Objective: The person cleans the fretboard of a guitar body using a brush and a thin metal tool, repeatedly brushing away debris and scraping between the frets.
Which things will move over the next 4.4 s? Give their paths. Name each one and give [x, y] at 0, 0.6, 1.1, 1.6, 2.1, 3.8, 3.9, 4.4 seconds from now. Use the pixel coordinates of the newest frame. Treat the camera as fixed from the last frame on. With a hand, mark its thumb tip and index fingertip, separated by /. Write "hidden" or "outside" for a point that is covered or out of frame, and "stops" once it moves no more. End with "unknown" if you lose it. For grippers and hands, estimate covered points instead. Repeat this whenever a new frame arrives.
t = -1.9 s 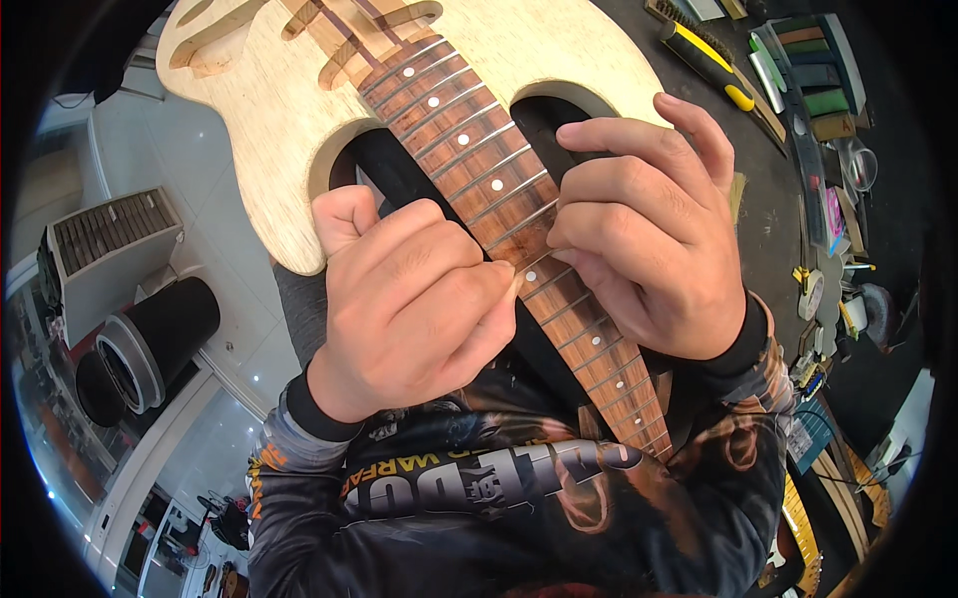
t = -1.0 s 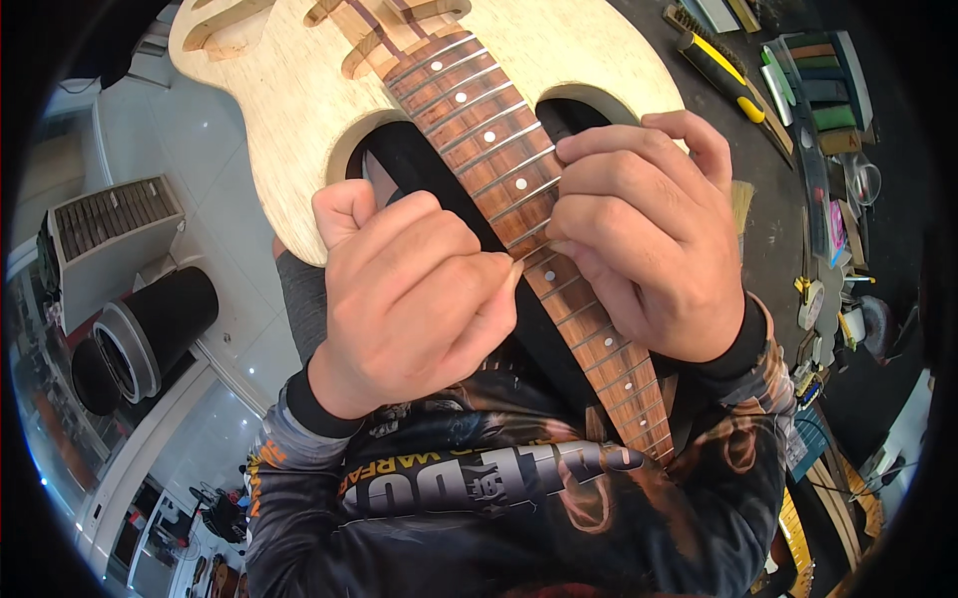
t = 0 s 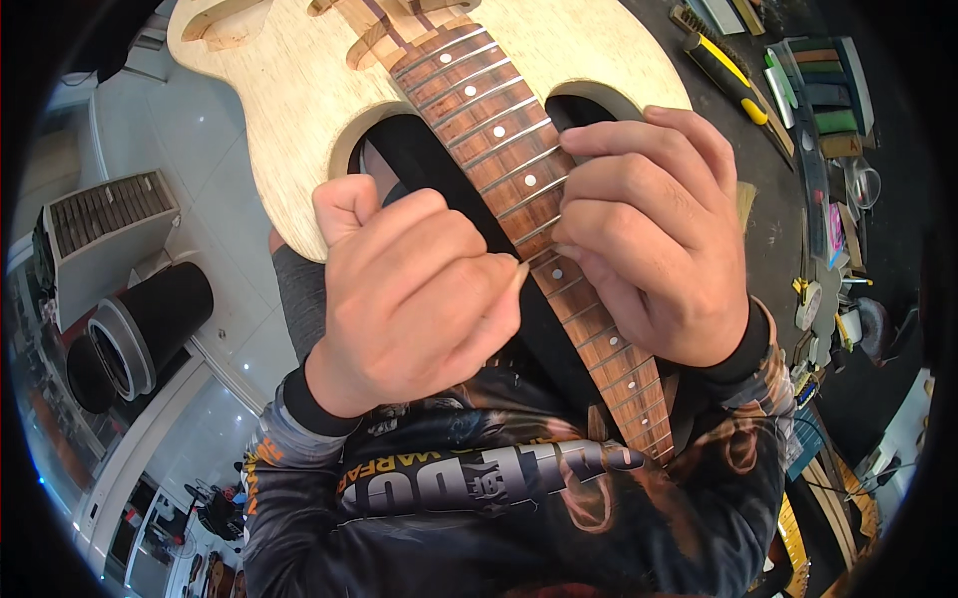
thin metal scraper blade: [540, 253] [530, 256] [529, 264] [531, 273] [520, 184] [563, 219] [564, 233] [564, 243]
left hand: [491, 270]/[501, 271] [488, 277]/[484, 270] [484, 273]/[488, 271] [480, 279]/[484, 279] [446, 236]/[454, 232] [497, 234]/[527, 225] [511, 259]/[528, 233] [501, 250]/[529, 240]
right hand: [579, 236]/[573, 224] [567, 233]/[565, 226] [573, 234]/[567, 229] [574, 243]/[566, 236] [665, 154]/[656, 84] [598, 209]/[609, 187] [600, 218]/[608, 197] unknown

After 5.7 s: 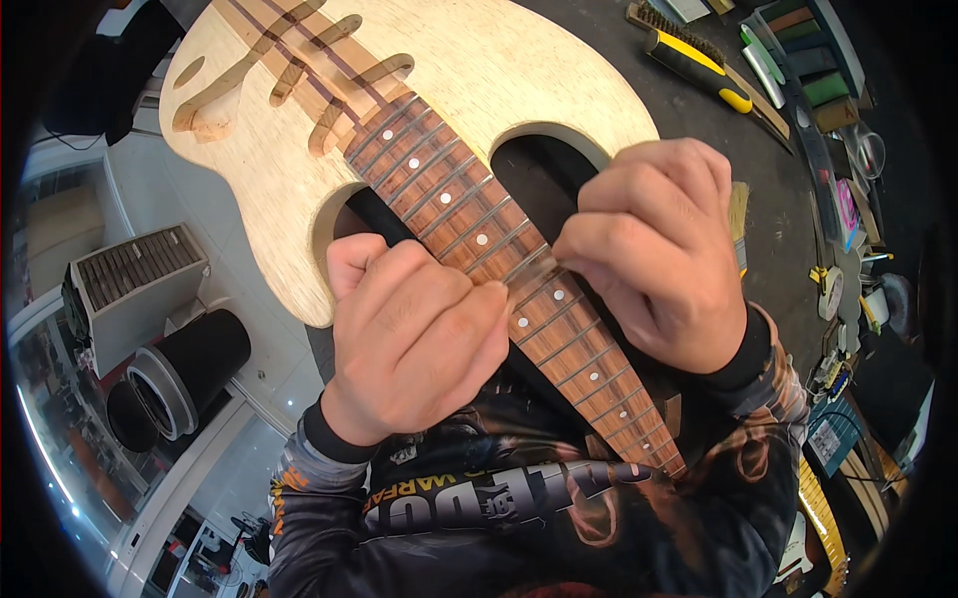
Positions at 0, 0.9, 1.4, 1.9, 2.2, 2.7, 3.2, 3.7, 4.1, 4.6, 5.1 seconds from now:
left hand: [479, 297]/[491, 290] [494, 313]/[498, 292] [484, 296]/[499, 290] [485, 289]/[500, 282] [487, 301]/[504, 291] [480, 302]/[494, 293] [484, 313]/[485, 285] [481, 305]/[486, 289] [479, 298]/[487, 292] [497, 280]/[493, 282] [500, 314]/[494, 295]
right hand: [578, 256]/[577, 237] [589, 258]/[581, 238] [586, 255]/[582, 235] [587, 245]/[582, 226] [591, 258]/[588, 241] [581, 257]/[575, 239] [575, 251]/[569, 233] [576, 253]/[566, 234] [582, 253]/[569, 234] [573, 253]/[566, 227] [568, 273]/[561, 257]

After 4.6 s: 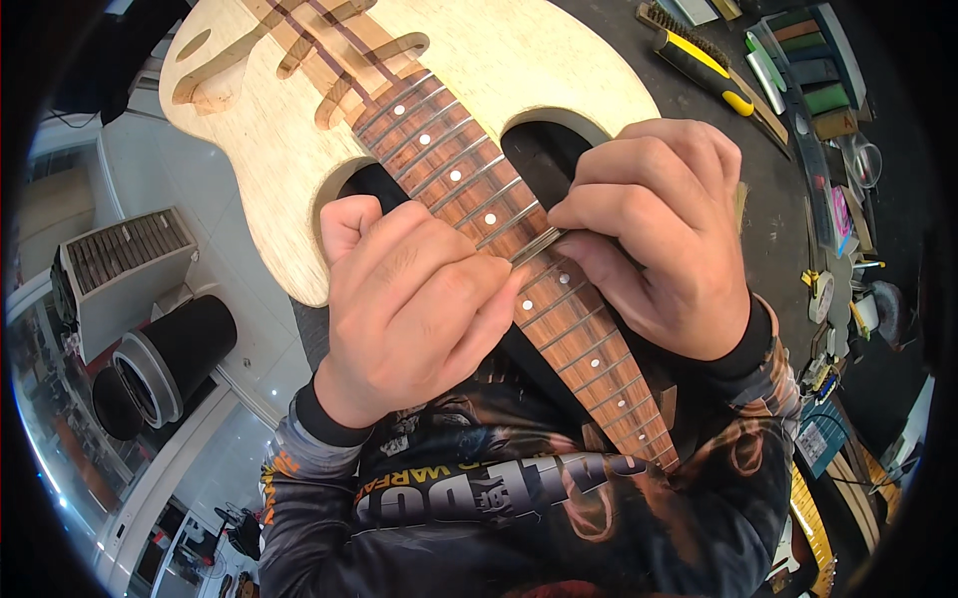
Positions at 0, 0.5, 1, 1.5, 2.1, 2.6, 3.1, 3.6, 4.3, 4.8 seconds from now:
thin metal scraper blade: [536, 247] [533, 279] [529, 269] [518, 264] [515, 300] [516, 294] [508, 273] [507, 286] [497, 286] [497, 289]
left hand: [497, 265]/[497, 265] [499, 300]/[496, 279] [486, 281]/[491, 278] [477, 283]/[484, 276] [474, 299]/[481, 295] [474, 300]/[476, 297] [475, 293]/[472, 285] [469, 310]/[464, 296] [465, 311]/[456, 295] [464, 311]/[458, 300]
right hand: [575, 240]/[571, 213] [570, 260]/[565, 242] [564, 259]/[562, 237] [564, 259]/[555, 237] [560, 281]/[547, 258] [559, 279]/[546, 259] [554, 267]/[542, 245] [550, 275]/[539, 254] [546, 276]/[531, 253] [547, 282]/[529, 260]

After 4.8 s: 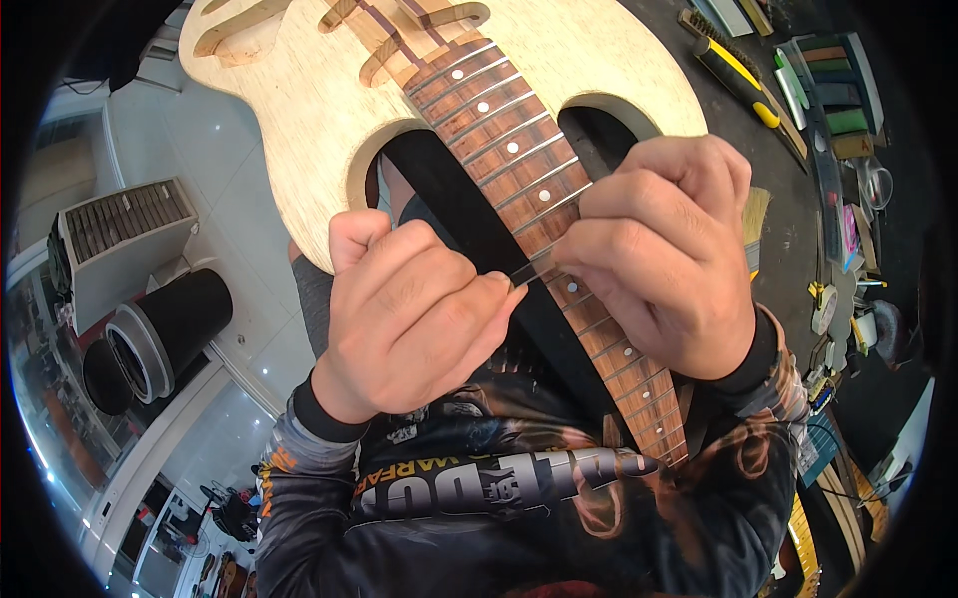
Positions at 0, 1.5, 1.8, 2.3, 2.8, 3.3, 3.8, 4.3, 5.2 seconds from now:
thin metal scraper blade: [534, 271] [559, 291] [551, 287] [553, 277] [552, 246] [577, 254] [596, 265] [589, 228] [588, 213]
left hand: [494, 293]/[495, 279] [514, 285]/[522, 288] [506, 279]/[512, 285] [513, 279]/[518, 281] [523, 268]/[529, 259] [543, 273]/[552, 272] [549, 267]/[564, 265] [547, 240]/[563, 239] [554, 229]/[567, 233]
right hand: [582, 268]/[573, 243] [595, 268]/[587, 247] [592, 269]/[583, 252] [590, 267]/[583, 242] [600, 250]/[588, 225] [612, 248]/[606, 226] [620, 251]/[621, 227] [621, 225]/[620, 204] [617, 209]/[624, 195]

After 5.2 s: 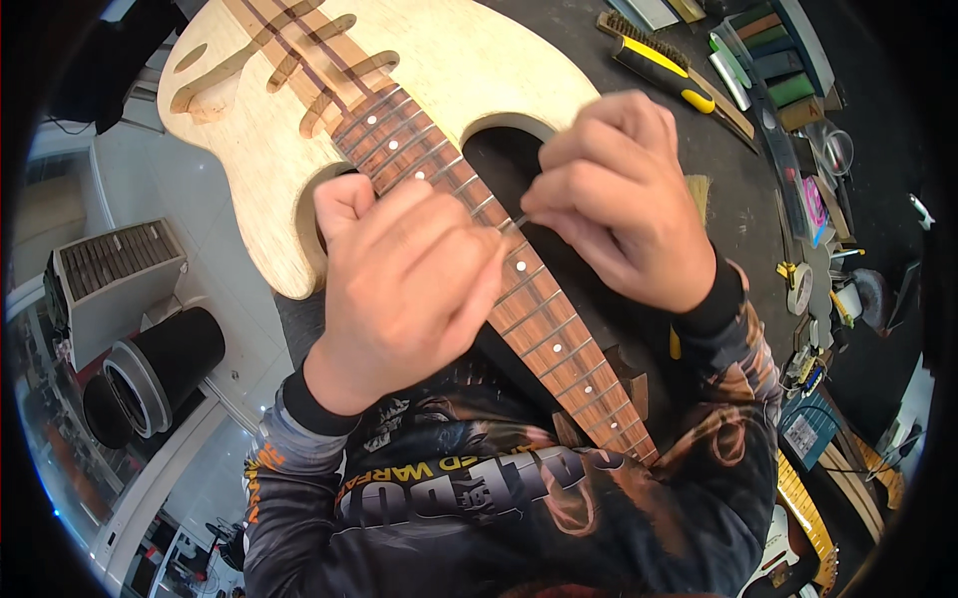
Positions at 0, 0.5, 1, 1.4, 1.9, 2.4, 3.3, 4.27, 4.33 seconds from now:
thin metal scraper blade: [513, 226] [596, 77] [778, 139] [818, 135] [787, 111] [718, 82] [698, 73] [700, 74] [709, 92]
yellow-handled paintbrush: [698, 202] [698, 202] [671, 224] [714, 260] [715, 255] [558, 191] [289, 339] [443, 206] [394, 282]
left hand: [486, 244]/[489, 246] [375, 59]/[357, 24] [681, 287]/[691, 281] [728, 294]/[745, 291] [697, 271]/[704, 227] [623, 151]/[603, 125] [293, 199]/[364, 155] [489, 109]/[476, 104] [432, 161]/[444, 141]
right hand: [546, 218]/[544, 205] [658, 108]/[663, 97] [793, 174]/[778, 153] [813, 171]/[797, 146] [771, 121]/[764, 111] [706, 111]/[694, 97] [696, 114]/[679, 94] [698, 101]/[683, 79] [709, 113]/[694, 93]

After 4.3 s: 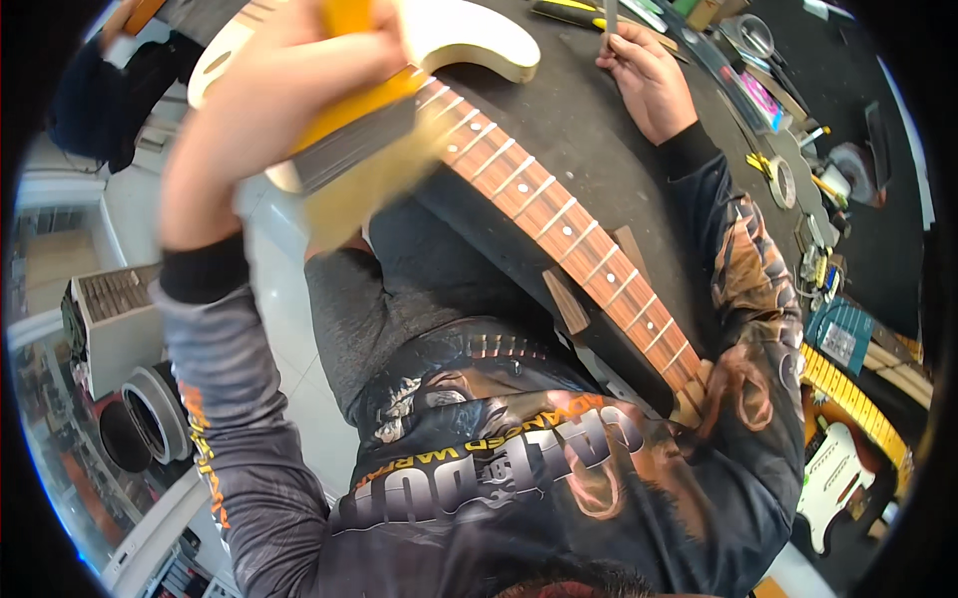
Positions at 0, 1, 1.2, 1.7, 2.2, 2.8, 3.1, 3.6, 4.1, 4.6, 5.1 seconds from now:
thin metal scraper blade: [611, 18] [710, 128] [707, 128] [697, 136] [689, 152] [624, 70] [597, 54] [583, 48] [575, 41] [565, 41] [575, 47]
yellow-handled paintbrush: [356, 123] [526, 191] [234, 187] [314, 285] [325, 251] [342, 255] [346, 324] [541, 407] [628, 314] [599, 285] [676, 412]
left hand: [369, 37]/[383, 49] [530, 126]/[505, 136] [224, 136]/[239, 135] [330, 268]/[324, 251] [341, 235]/[335, 234] [356, 240]/[346, 229] [377, 331]/[382, 304] [528, 295]/[520, 303] [607, 238]/[563, 251] [551, 238]/[534, 246] [634, 358]/[615, 342]
right hand: [618, 34]/[601, 25] [714, 159]/[702, 140] [714, 157]/[702, 139] [706, 166]/[697, 145] [697, 180]/[694, 159] [642, 101]/[642, 78] [620, 78]/[620, 54] [602, 66]/[608, 42] [595, 60]/[602, 36] [586, 59]/[590, 35] [594, 67]/[598, 42]

